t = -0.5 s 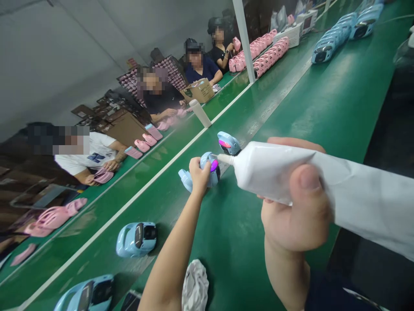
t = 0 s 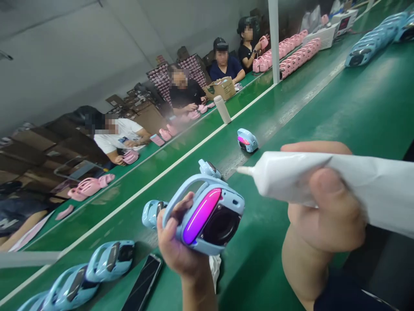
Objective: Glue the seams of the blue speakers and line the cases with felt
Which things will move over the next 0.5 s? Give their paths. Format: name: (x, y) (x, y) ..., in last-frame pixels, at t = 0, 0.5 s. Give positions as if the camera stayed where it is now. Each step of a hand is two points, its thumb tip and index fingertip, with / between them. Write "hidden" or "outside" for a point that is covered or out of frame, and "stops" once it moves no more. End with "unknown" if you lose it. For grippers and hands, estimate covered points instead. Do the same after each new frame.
white glue tube: (323, 183) (271, 233)
blue speaker with handle: (206, 216) (178, 245)
left hand: (172, 220)/(178, 211) (130, 254)/(142, 237)
right hand: (330, 165)/(295, 145) (223, 228)/(206, 215)

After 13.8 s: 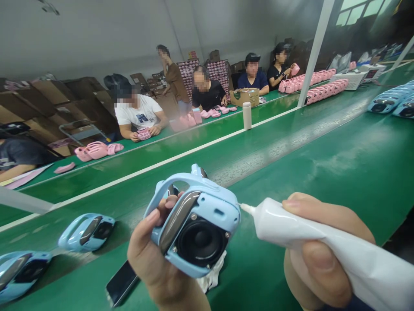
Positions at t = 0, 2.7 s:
white glue tube: (327, 249) (285, 268)
blue speaker with handle: (196, 225) (188, 208)
left hand: (160, 209)/(161, 209) (133, 224)/(145, 215)
right hand: (296, 247)/(281, 216) (273, 264)/(248, 250)

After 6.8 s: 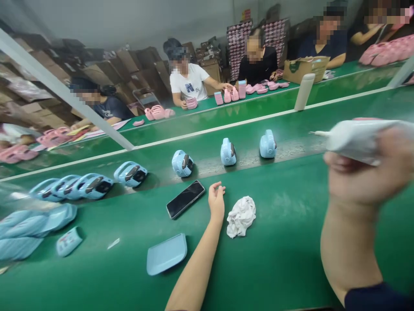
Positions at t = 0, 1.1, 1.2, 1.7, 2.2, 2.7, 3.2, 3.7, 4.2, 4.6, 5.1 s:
left hand: (221, 184)/(221, 184) (228, 186)/(230, 186) (228, 186)/(230, 186) (229, 186)/(231, 186) (230, 188)/(231, 185) (227, 185)/(225, 183) (193, 190)/(196, 197) (202, 229)/(202, 193) (203, 234)/(202, 198) (201, 233)/(200, 199) (197, 236)/(198, 199)

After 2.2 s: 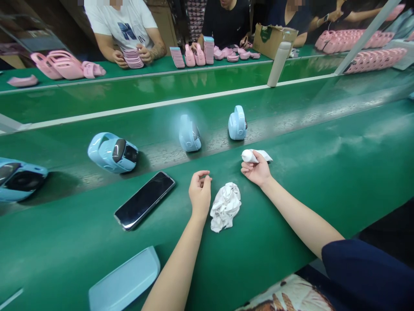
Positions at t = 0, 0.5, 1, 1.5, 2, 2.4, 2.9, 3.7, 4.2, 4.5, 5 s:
left hand: (208, 176)/(208, 173) (204, 174)/(201, 171) (154, 202)/(162, 213) (194, 303)/(179, 212) unknown

